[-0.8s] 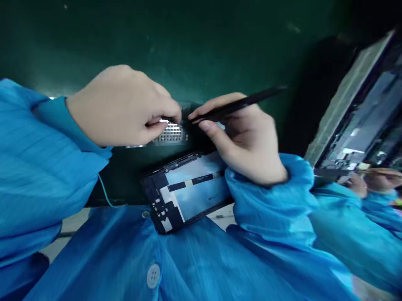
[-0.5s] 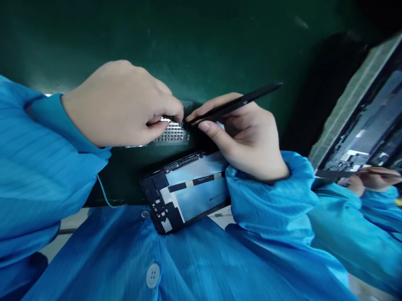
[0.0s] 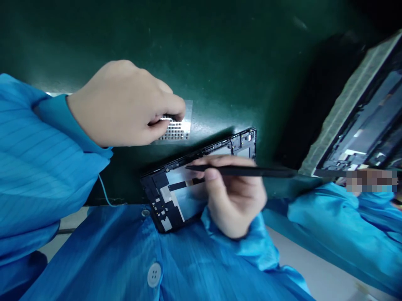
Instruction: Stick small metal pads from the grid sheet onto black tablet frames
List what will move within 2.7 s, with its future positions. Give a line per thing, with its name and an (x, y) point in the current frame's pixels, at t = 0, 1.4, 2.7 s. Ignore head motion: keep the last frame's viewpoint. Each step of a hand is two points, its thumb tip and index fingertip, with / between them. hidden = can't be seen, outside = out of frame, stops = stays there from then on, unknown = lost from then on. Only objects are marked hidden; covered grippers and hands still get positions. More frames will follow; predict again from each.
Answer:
black tweezers: (242, 171) (299, 128) (235, 109)
left hand: (163, 113)/(163, 120) (177, 114)/(169, 118) (178, 112)/(168, 117)
right hand: (210, 166)/(218, 156) (248, 129)/(250, 120) (197, 129)/(194, 123)

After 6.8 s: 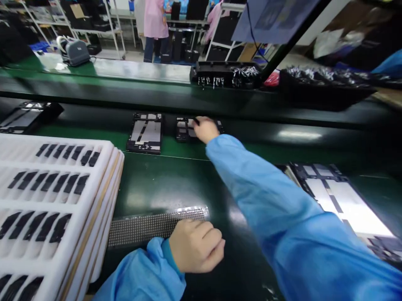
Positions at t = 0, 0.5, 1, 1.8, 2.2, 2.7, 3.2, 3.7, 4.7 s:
black tweezers: (197, 122) (237, 189) (333, 277) (222, 198) (222, 199) (250, 271) (252, 262) (227, 212) (257, 259)
clear grid sheet of metal pads: (151, 227) (151, 227) (151, 227) (146, 213) (146, 212) (147, 211) (147, 211) (199, 231) (201, 230)
black tablet frame: (196, 130) (211, 156) (220, 193) (240, 271) stops
left hand: (224, 249)/(220, 239) (212, 184)/(205, 177) unknown
right hand: (186, 127)/(191, 123) (216, 170)/(220, 183) (321, 279)/(300, 267) (209, 209)/(208, 205) (208, 208)/(208, 204) (235, 274)/(232, 262) (225, 259)/(221, 247) (211, 220)/(212, 216) (226, 254)/(223, 245)

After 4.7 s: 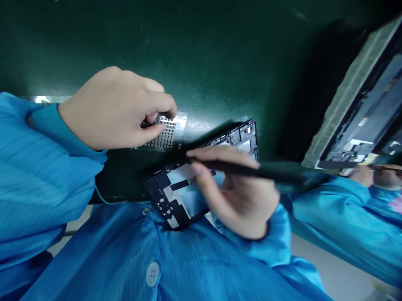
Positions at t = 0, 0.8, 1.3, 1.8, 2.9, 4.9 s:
black tweezers: (242, 170) (294, 104) (278, 149) (222, 101) (285, 150) (295, 210)
clear grid sheet of metal pads: (162, 134) (163, 134) (160, 133) (160, 135) (160, 134) (30, 125)
left hand: (156, 114)/(162, 116) (162, 117)/(167, 116) (166, 113)/(162, 112) (162, 117)/(162, 117) (167, 113)/(164, 113) unknown
right hand: (189, 161)/(190, 153) (228, 118)/(224, 114) (231, 146)/(234, 140) (182, 119)/(181, 115) (237, 143)/(241, 138) (264, 195)/(265, 194)

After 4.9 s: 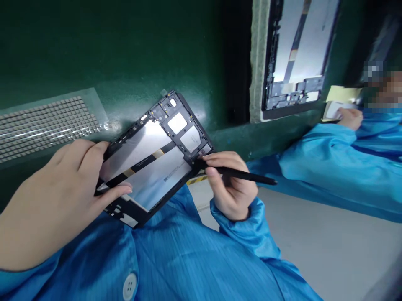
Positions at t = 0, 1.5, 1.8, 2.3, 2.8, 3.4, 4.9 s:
black tweezers: (239, 174) hidden hidden (134, 1) hidden (89, 82) (90, 91)
clear grid sheet of metal pads: (44, 127) (44, 127) (44, 127) (44, 127) (44, 127) (91, 136) (84, 135)
black tablet frame: hidden hidden outside outside (131, 181) (122, 179) (122, 179)

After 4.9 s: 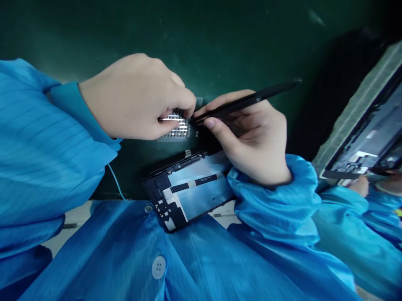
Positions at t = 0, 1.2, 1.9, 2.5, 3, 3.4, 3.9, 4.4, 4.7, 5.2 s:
black tweezers: (246, 101) (285, 147) (237, 183) (252, 102) (243, 106) (302, 158) (322, 152) (239, 108) (297, 109) (295, 156)
left hand: (172, 118)/(172, 120) (171, 115)/(174, 117) (193, 113)/(175, 116) (178, 114)/(171, 115) (192, 113)/(171, 115) (194, 113)/(170, 116) (190, 114)/(170, 113) (183, 114)/(170, 119) (182, 116)/(171, 118) (187, 115)/(172, 109)
right hand: (200, 124)/(205, 115) (214, 146)/(218, 131) (196, 174)/(204, 166) (206, 130)/(207, 121) (198, 127)/(202, 117) (256, 150)/(264, 143) (238, 145)/(241, 135) (198, 129)/(196, 124) (234, 129)/(227, 123) (246, 148)/(254, 141)

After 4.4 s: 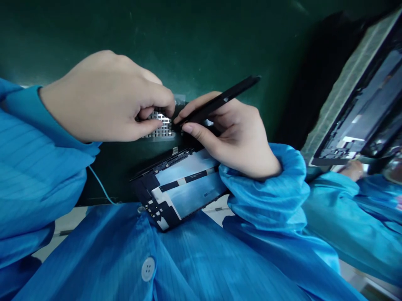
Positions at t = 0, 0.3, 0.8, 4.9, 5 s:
black tweezers: (217, 102) (270, 99) (275, 147) outside hidden
black tablet frame: hidden hidden hidden (232, 198) (220, 192)
left hand: (163, 113)/(155, 118) (162, 115)/(156, 117) (167, 113)/(157, 108) (226, 173)/(205, 153) (208, 153)/(191, 135)
right hand: (178, 127)/(177, 122) (212, 124)/(207, 118) (229, 142)/(236, 135) unknown

